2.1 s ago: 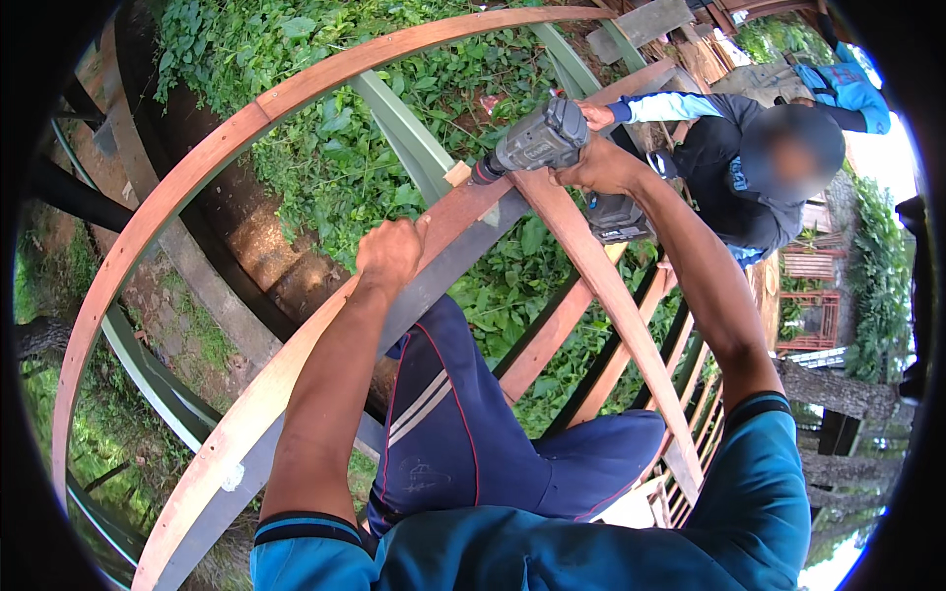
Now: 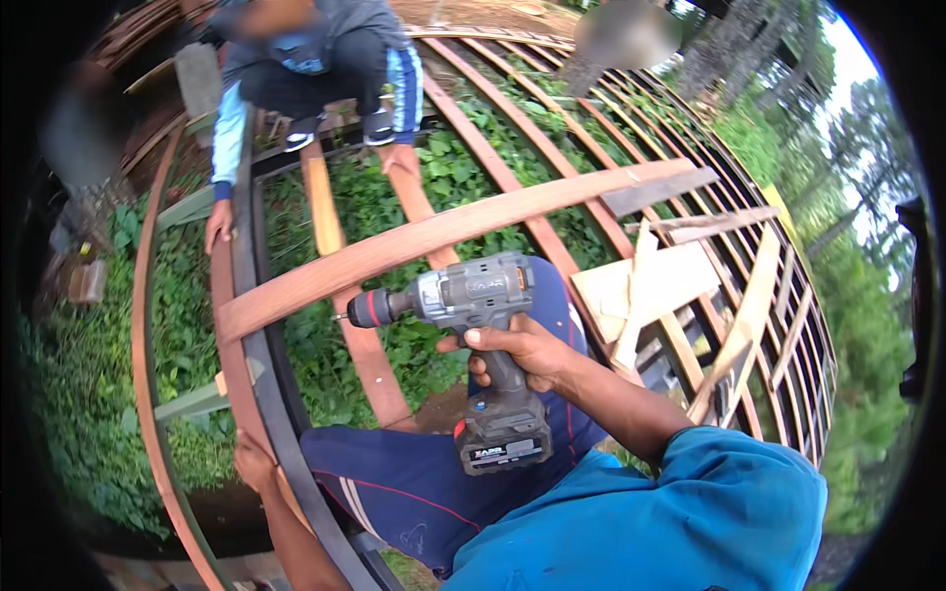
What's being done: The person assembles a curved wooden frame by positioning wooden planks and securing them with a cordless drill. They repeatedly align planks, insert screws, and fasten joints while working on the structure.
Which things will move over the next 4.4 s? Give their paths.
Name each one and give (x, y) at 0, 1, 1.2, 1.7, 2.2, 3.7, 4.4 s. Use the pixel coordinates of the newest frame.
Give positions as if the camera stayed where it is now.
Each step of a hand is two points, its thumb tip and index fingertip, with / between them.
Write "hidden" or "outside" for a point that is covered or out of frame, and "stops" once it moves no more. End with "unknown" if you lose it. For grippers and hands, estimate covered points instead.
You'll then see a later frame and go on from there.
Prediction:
gray cordless drill: (480, 332) (642, 309) (641, 301) (650, 292) stops
long reddish wooden plank: (473, 222) (473, 222) (473, 222) (473, 222) (457, 246) (466, 201) (507, 187)
left hand: (242, 423)/(254, 437) (242, 448)/(247, 463) (246, 443)/(251, 460) (243, 442)/(247, 458) (248, 448)/(253, 465) (261, 434)/(255, 438) (261, 436)/(263, 445)
right hand: (474, 334)/(455, 324) (661, 298)/(648, 299) (652, 303)/(644, 317) (531, 211)/(540, 191) (373, 281)/(361, 233) (415, 254)/(412, 225) (468, 231)/(465, 206)

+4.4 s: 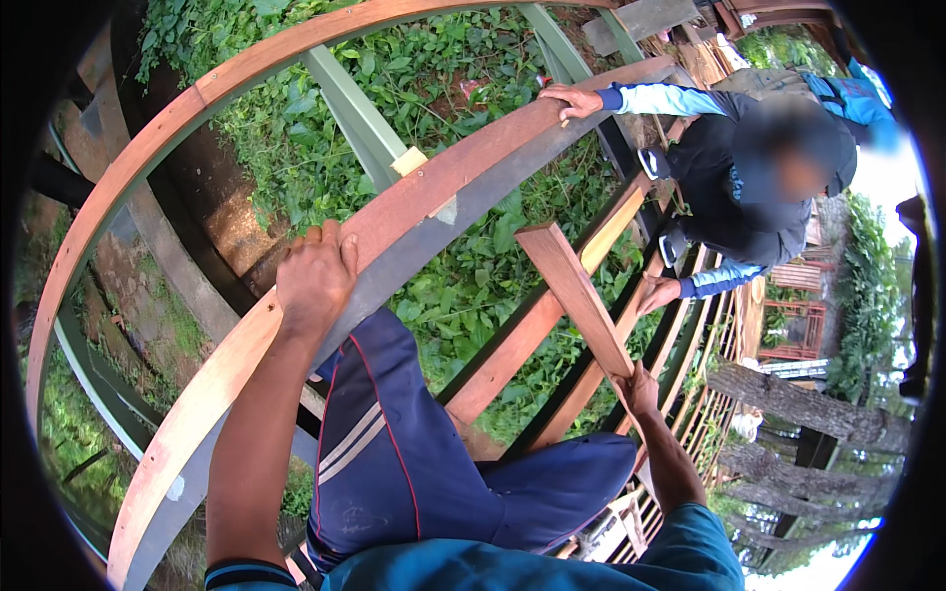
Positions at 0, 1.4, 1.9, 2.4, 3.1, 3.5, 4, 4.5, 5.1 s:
long reddish wooden plank: (621, 362) (596, 352) (597, 374) (594, 364) (615, 339) (603, 346) (614, 358) stops
left hand: (348, 239)/(330, 239) (344, 232)/(324, 229) (345, 235)/(327, 236) (349, 234)/(331, 234) (347, 234)/(328, 234) (341, 231)/(320, 231) (335, 226)/(312, 228) (394, 138)/(367, 112) (347, 126)/(331, 117)
right hand: (612, 377)/(632, 366) (588, 359)/(611, 348) (584, 385)/(605, 374) (577, 372)/(600, 364) (606, 351)/(630, 346) (594, 343)/(611, 334) (628, 337)/(636, 337) (632, 429)/(640, 426) (624, 460)/(616, 444)

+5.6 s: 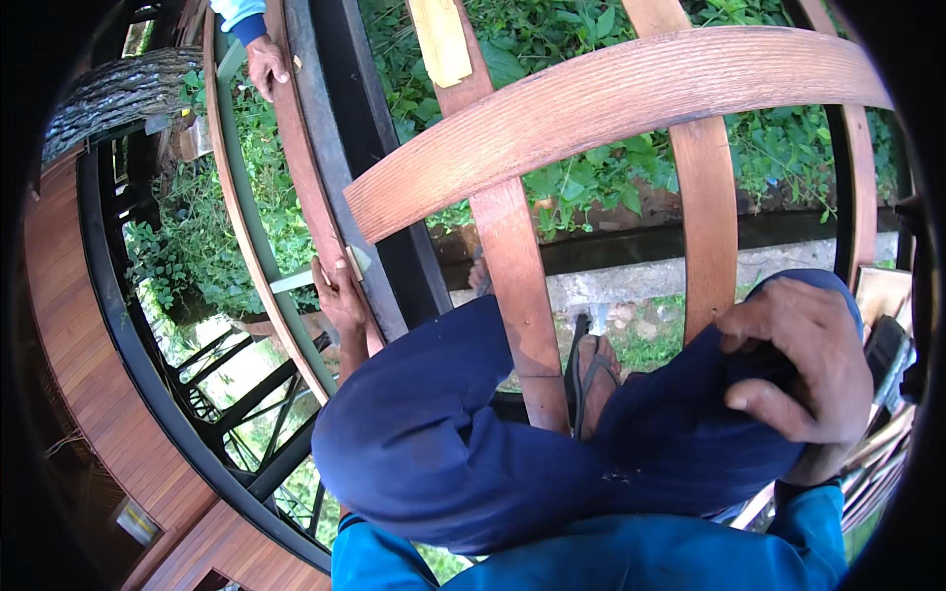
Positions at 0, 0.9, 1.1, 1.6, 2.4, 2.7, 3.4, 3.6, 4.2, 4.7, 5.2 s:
gray cordless drill: (891, 362) (891, 362) (891, 362) (891, 362) (892, 375) (885, 329) hidden (870, 436) (330, 238) (298, 254) (276, 241)
small pale wooden shim: hidden (333, 260) (340, 252) hidden hidden (342, 306) (356, 320) (356, 320) (367, 312) (370, 309) (372, 304)
left hand: (342, 259)/(313, 261) (341, 246)/(329, 236) (336, 253)/(328, 243) (328, 238)/(343, 254) (340, 267)/(340, 268) (344, 294)/(347, 294) (363, 318)/(374, 317) (367, 318)/(377, 318) (387, 315)/(384, 318) stops
right hand: (725, 409)/(733, 325) (700, 266)/(696, 231) (775, 222)/(777, 171) (802, 425)/(811, 398) (866, 391)/(877, 381) (903, 343)/(893, 324) unknown

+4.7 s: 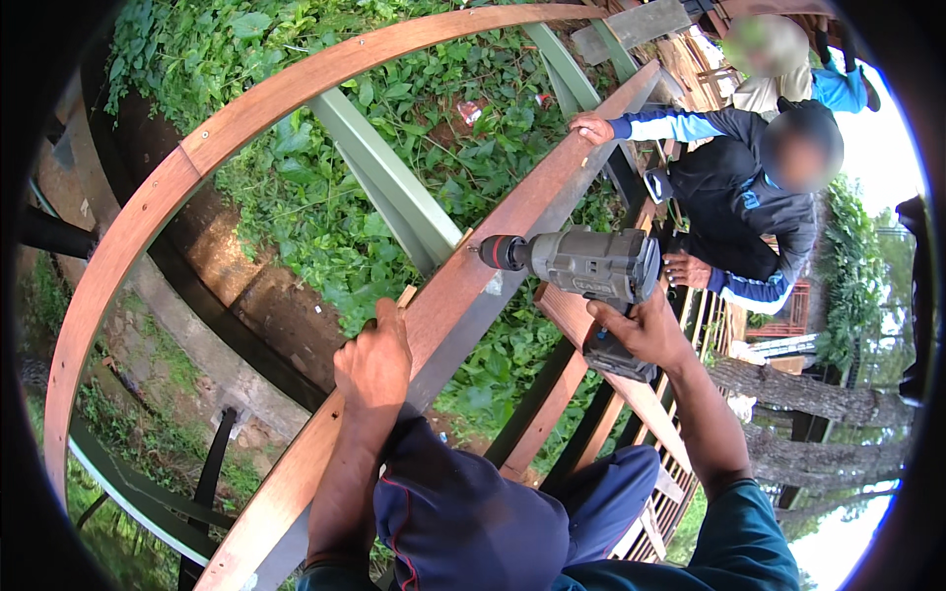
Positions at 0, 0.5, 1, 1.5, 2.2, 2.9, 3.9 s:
gray cordless drill: (599, 281) (597, 248) (599, 256) (605, 255) (653, 439) (603, 539) (654, 543)
small pale wooden shim: (405, 298) (416, 300) (414, 305) (415, 305) (369, 292) hidden (630, 473)
left hand: (397, 321)/(383, 312) (406, 327)/(393, 321) (397, 332)/(394, 329) (400, 331)/(393, 329) (369, 309)/(352, 307) (360, 75)/(344, 88) (636, 483)/(617, 481)
right hand: (595, 308)/(595, 284) (611, 292)/(594, 261) (614, 293)/(594, 269) (626, 286)/(605, 257) (629, 463)/(625, 434) (619, 546)/(617, 532) (639, 517)/(648, 514)

